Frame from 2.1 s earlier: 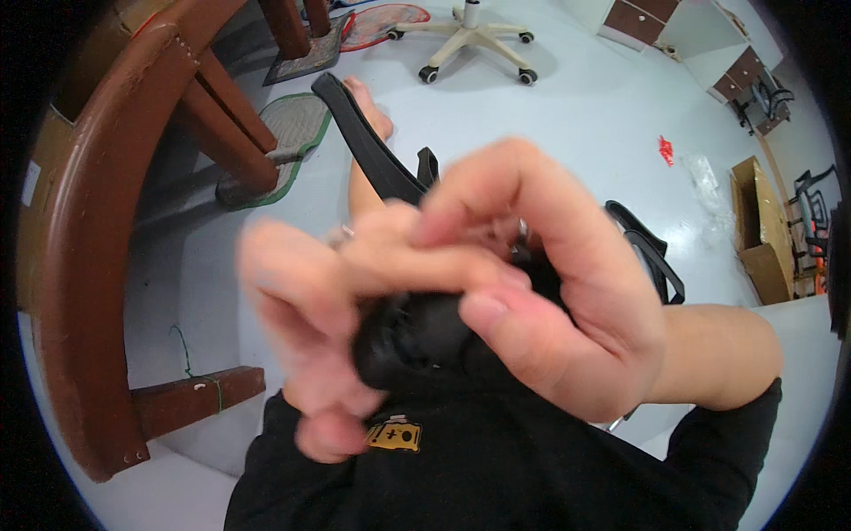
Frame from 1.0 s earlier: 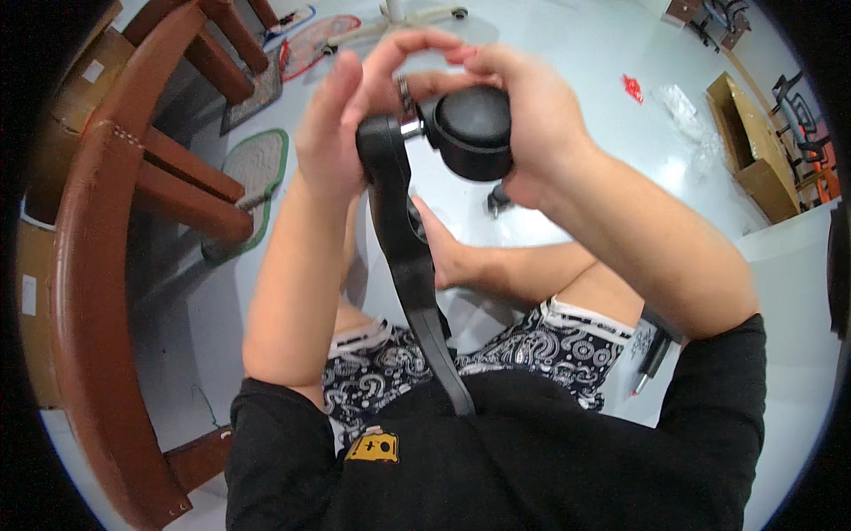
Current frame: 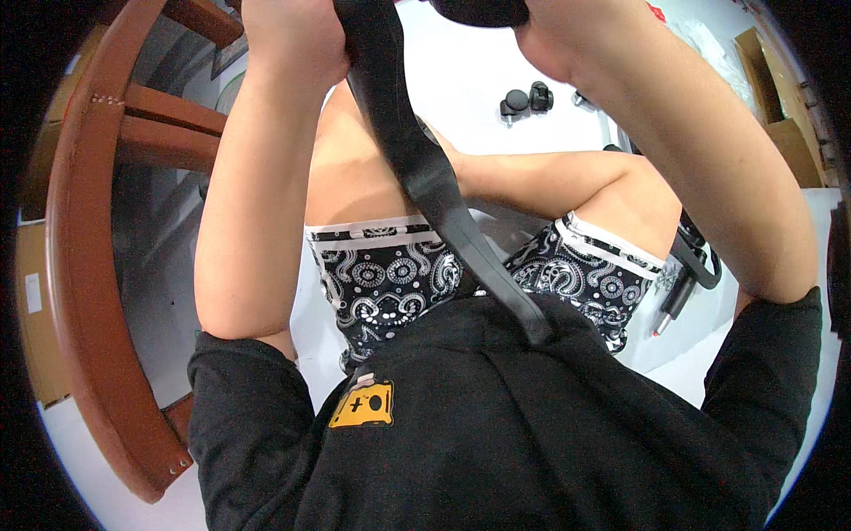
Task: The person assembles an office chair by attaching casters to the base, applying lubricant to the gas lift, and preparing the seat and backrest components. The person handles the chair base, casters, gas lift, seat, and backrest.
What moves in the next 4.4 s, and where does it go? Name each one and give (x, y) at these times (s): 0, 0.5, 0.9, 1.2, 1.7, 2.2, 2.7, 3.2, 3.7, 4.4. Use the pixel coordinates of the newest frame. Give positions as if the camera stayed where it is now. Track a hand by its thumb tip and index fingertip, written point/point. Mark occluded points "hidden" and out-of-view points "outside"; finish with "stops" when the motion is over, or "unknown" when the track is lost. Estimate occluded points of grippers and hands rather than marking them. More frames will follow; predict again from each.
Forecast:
black five-legged chair base: (419, 159) (455, 120) (457, 129) (460, 161) (461, 169) (448, 137) (374, 118) (381, 83) (375, 6) (398, 27)
black twin-wheel caster: (479, 9) outside outside outside outside outside outside outside outside hidden
black twin-wheel caster: (515, 104) (515, 104) (515, 104) (515, 104) (515, 104) (515, 104) (510, 117) (485, 105) (511, 96) (607, 59)
right hand: outside outside outside outside outside (515, 113)/(506, 98) (515, 127)/(508, 107) (454, 188)/(449, 67) (472, 216)/(482, 55) (602, 82)/(600, 29)

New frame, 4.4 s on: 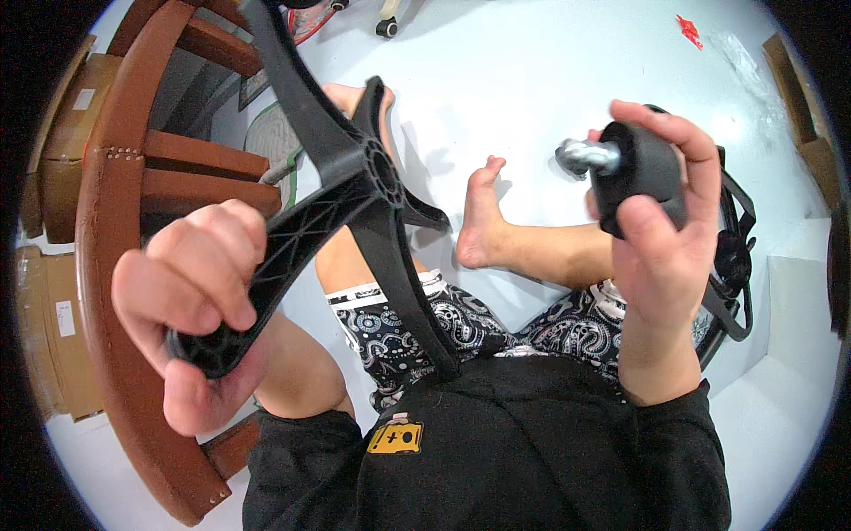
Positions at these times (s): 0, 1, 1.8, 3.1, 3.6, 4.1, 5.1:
black five-legged chair base: (370, 175) (164, 251) (234, 364) (323, 137) (328, 160) (285, 189) (379, 152)
black twin-wheel caster: (636, 177) (321, 291) (369, 329) (405, 386) (373, 440) (316, 441) (336, 236)
left hand: (200, 412)/(205, 321) (121, 468)/(267, 250) outside/(336, 328) (282, 469)/(311, 356) (287, 494)/(326, 381) outside/(184, 390) (288, 347)/(217, 182)
right hand: (626, 209)/(631, 110) (334, 203)/(307, 167) (432, 141)/(385, 37) (610, 333)/(418, 73) (512, 406)/(389, 264) (383, 414)/(320, 409) (562, 152)/(552, 120)

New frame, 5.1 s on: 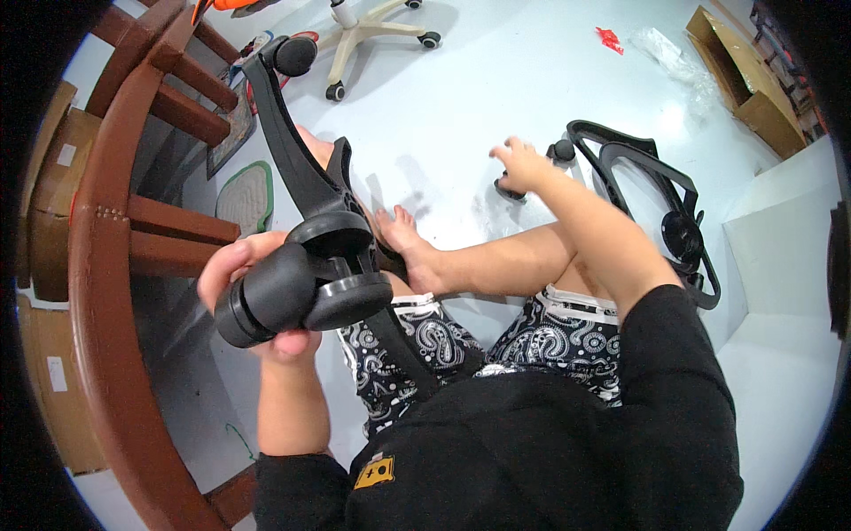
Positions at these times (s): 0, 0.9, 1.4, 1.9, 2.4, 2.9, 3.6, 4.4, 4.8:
black five-legged chair base: (339, 215) (346, 190) (426, 182) (369, 201) (395, 177) (419, 169) (386, 241) (374, 246) (377, 244)
black twin-wheel caster: (291, 54) (362, 61) (451, 80) (393, 84) (437, 149) hidden hidden hidden hidden
black twin-wheel caster: (319, 272) (268, 77) (579, 99) (544, 87) (469, 70) (476, 58) (450, 68) (414, 84) (412, 81)
black twin-wheel caster: (511, 186) (474, 189) (518, 255) (482, 261) (467, 212) (501, 153) (432, 163) (414, 175) (409, 185)
left hand: (295, 349)/(229, 244) (214, 134)/(238, 107) (478, 368)/(482, 322) (411, 314)/(390, 296) (341, 200)/(396, 179) (380, 148)/(416, 154) (266, 153)/(335, 136) (319, 195)/(329, 127) (354, 212)/(292, 123)
right hand: (505, 179)/(491, 152) (481, 183)/(463, 165) (537, 229)/(500, 232) (500, 219)/(459, 228) (486, 178)/(439, 165) (505, 129)/(467, 107) (433, 109)/(423, 67) (456, 100)/(439, 79) (412, 192)/(405, 98)

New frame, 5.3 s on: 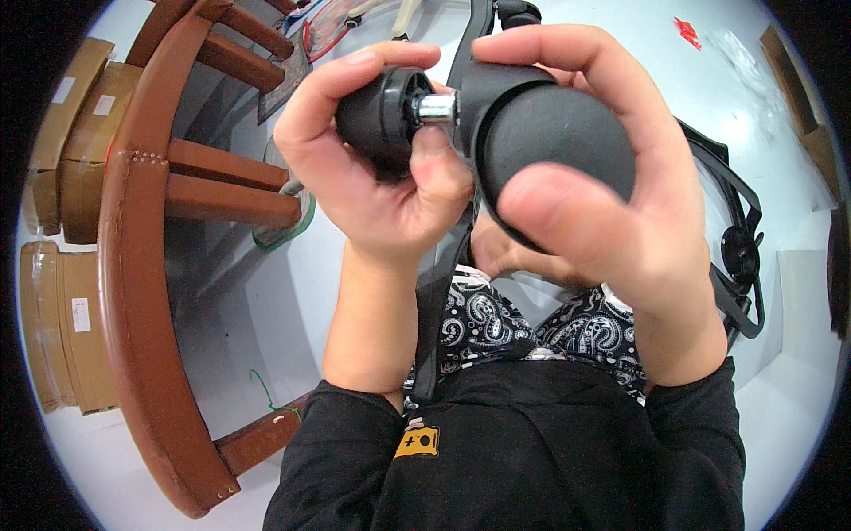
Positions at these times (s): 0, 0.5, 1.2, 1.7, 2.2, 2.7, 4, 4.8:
black five-legged chair base: (449, 219) (454, 181) (458, 195) (458, 184) (465, 184) (468, 181) (415, 182) (430, 169)
black twin-wheel caster: hidden hidden (511, 138) (508, 136) hidden hidden (454, 142) hidden
black twin-wheel caster: (519, 15) (522, 23) (526, 25) (525, 21) (531, 25) (539, 20) hidden outside
black twin-wheel caster: (545, 153) (607, 198) (605, 216) (605, 200) (591, 167) (571, 162) (521, 114) (462, 78)
left hand: (438, 120)/(330, 65) (495, 152)/(426, 86) (511, 222)/(478, 127) (515, 252)/(467, 120) (433, 272)/(397, 55) (216, 179)/outside (309, 27)/(476, 8) outside
right hand: (525, 177)/(502, 40) (705, 119)/(552, 110) (678, 162)/(547, 120) (625, 288)/(585, 98) (580, 221)/(574, 67) (548, 210)/(538, 62) (509, 79)/(465, 20) (574, 38)/outside

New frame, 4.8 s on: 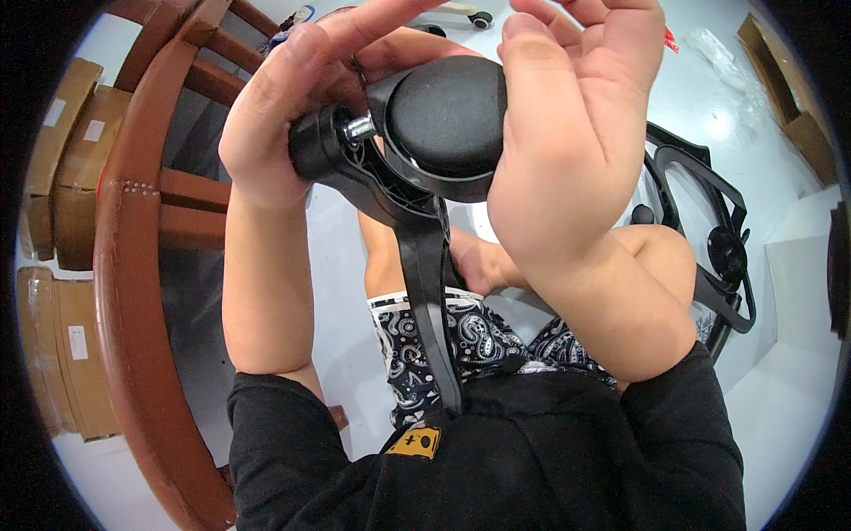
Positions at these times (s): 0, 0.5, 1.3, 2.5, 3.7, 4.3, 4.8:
black five-legged chair base: (419, 219) (397, 229) (401, 235) (408, 374) (510, 408) (460, 362) (463, 351)
black twin-wheel caster: (445, 126) (412, 156) (346, 223) (303, 309) (473, 232) (423, 299) hidden
left hand: (210, 26)/outside (181, 13)/outside (279, 95)/(330, 52) (183, 307)/(253, 165) (208, 439)/(340, 164) (229, 288)/(281, 244) (223, 272)/(292, 256)
right hand: (551, 80)/(533, 19) (503, 107)/(442, 37) (429, 97)/(308, 53) (264, 279)/(247, 195) (445, 177)/(411, 152) (410, 260)/(384, 232) (373, 276)/(367, 257)

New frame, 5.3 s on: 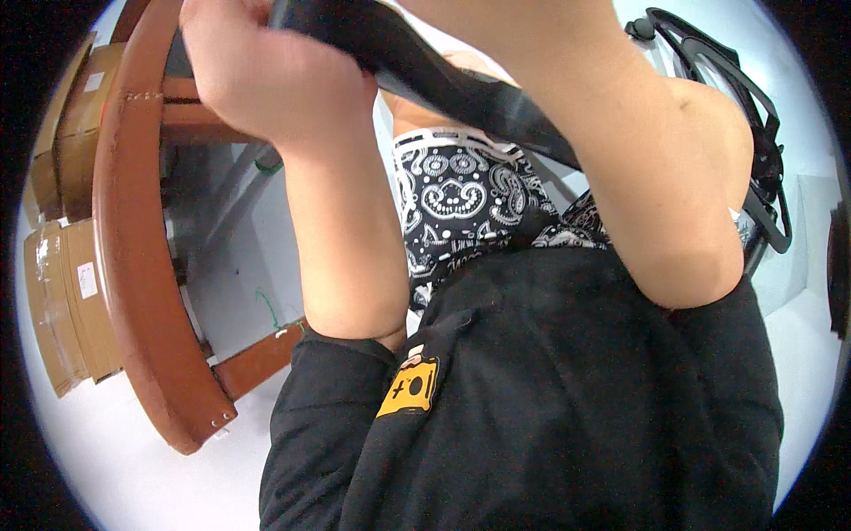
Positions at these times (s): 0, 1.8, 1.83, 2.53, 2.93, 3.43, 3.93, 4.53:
black five-legged chair base: (485, 106) (256, 210) (258, 212) (308, 158) (295, 151) (283, 151) (243, 182) (266, 122)
black twin-wheel caster: hidden (237, 176) (239, 177) (273, 112) (264, 109) (255, 109) (226, 150) (244, 75)
black twin-wheel caster: hidden (217, 183) (218, 184) (235, 125) (228, 123) (219, 123) (199, 151) (197, 96)
black twin-wheel caster: hidden hidden hidden (310, 245) (303, 240) (306, 245) (266, 222) (383, 165)
left hand: outside (239, 342)/(208, 326) (203, 399)/(162, 372) (301, 366)/(318, 285) (267, 345)/(294, 260) (244, 327)/(277, 247) (229, 305)/(263, 229) (239, 308)/(271, 176)

